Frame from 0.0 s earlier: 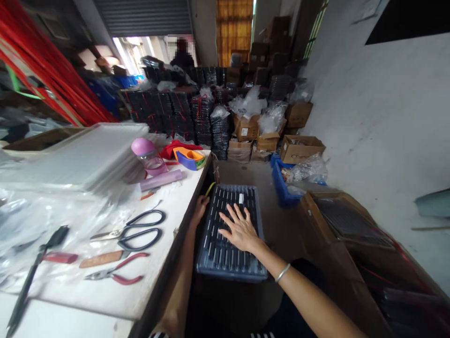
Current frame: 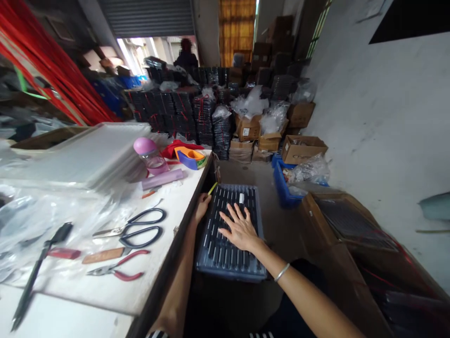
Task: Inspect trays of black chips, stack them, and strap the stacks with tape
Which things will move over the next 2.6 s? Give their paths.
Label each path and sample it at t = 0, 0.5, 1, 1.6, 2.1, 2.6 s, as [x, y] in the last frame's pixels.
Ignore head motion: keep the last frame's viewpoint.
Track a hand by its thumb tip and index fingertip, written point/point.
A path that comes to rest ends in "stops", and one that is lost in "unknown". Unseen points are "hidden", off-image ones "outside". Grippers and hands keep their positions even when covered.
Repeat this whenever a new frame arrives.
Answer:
yellow plastic strap: [212, 189] [249, 184] [241, 200] [237, 207] [238, 209] [237, 211]
left hand: [214, 195]/[213, 195] [248, 173]/[243, 180] [231, 219]/[234, 220] [235, 226]/[236, 227] stops
right hand: [220, 231]/[221, 213] [222, 230]/[222, 213] [228, 225]/[227, 211] [268, 224]/[269, 221] [283, 205]/[277, 207] [262, 204]/[261, 211]

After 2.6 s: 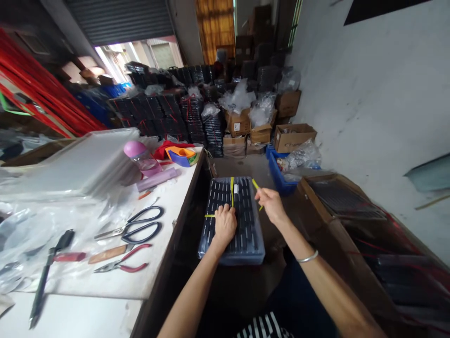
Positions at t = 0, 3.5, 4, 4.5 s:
yellow plastic strap: [232, 197] [234, 208] [238, 210] [239, 213]
left hand: [232, 211]/[236, 213] [240, 205]/[238, 206] [238, 203]/[239, 199] [240, 203]/[242, 200]
right hand: [254, 187]/[254, 195] [240, 254]/[237, 259] [243, 269]/[244, 268] unknown

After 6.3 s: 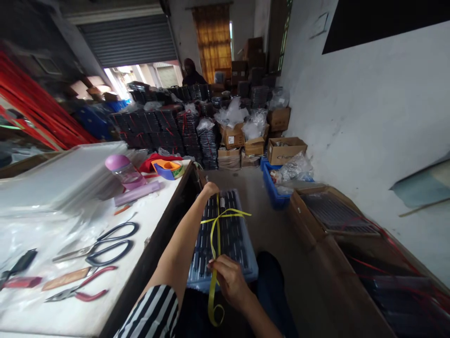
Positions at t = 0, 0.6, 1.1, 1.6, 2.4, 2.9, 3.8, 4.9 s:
yellow plastic strap: [218, 219] [219, 221] [221, 225] [221, 227] [228, 222] [221, 233] [218, 224] [226, 237]
right hand: [214, 269]/[206, 274] [221, 264]/[212, 272] [221, 265]/[210, 271] [221, 264]/[210, 269] [234, 254]/[228, 265] [243, 277]/[239, 298] outside [231, 258]/[230, 259]

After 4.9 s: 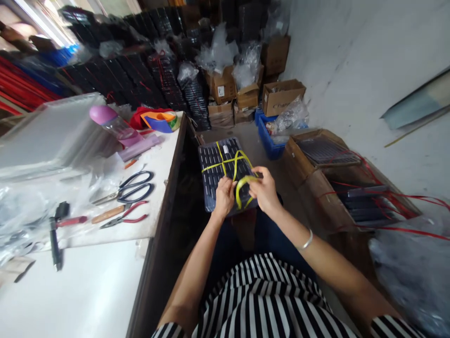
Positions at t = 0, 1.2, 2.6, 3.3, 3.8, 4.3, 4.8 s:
yellow plastic strap: [234, 167] [241, 167] [238, 169] [236, 157] [220, 158] [211, 175] [226, 179]
left hand: [234, 181]/[236, 189] [226, 196]/[218, 179] [229, 161]/[227, 161] [230, 157]/[227, 156] [218, 123]/[229, 131] [244, 192]/[247, 191] [240, 194]/[243, 191]
right hand: [242, 177]/[241, 179] [240, 176]/[239, 194] unknown

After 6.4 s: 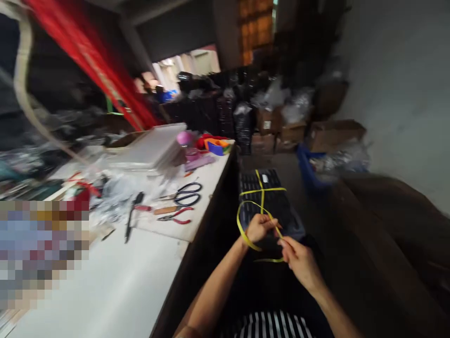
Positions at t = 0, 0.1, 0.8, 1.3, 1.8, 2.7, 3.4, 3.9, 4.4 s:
yellow plastic strap: [262, 202] [263, 203] [271, 202] [268, 202] [272, 200] [265, 205] [266, 208] [264, 205] [265, 202]
left hand: [279, 221]/[279, 233] [282, 221]/[283, 232] [279, 238]/[286, 239] [269, 209]/[270, 218] [277, 211]/[274, 221] [274, 226]/[272, 232] [273, 228]/[275, 228] [273, 227]/[275, 233] [268, 231]/[272, 234]
right hand: [280, 243]/[274, 249] [274, 243]/[269, 250] [281, 235]/[272, 230] [286, 258]/[278, 262] [297, 265]/[286, 249] unknown

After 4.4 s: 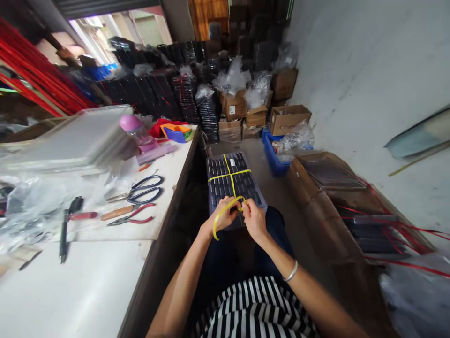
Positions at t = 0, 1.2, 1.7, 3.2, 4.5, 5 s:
left hand: [237, 211]/[241, 212] [237, 211]/[240, 211] [239, 207]/[237, 213] [246, 214]/[247, 214] [235, 215]/[230, 227] [244, 207]/[248, 204]
right hand: [245, 205]/[242, 208] [241, 207]/[240, 215] [245, 211]/[243, 211] [252, 234]/[250, 243] [245, 211]/[242, 215] [260, 214]/[256, 219]

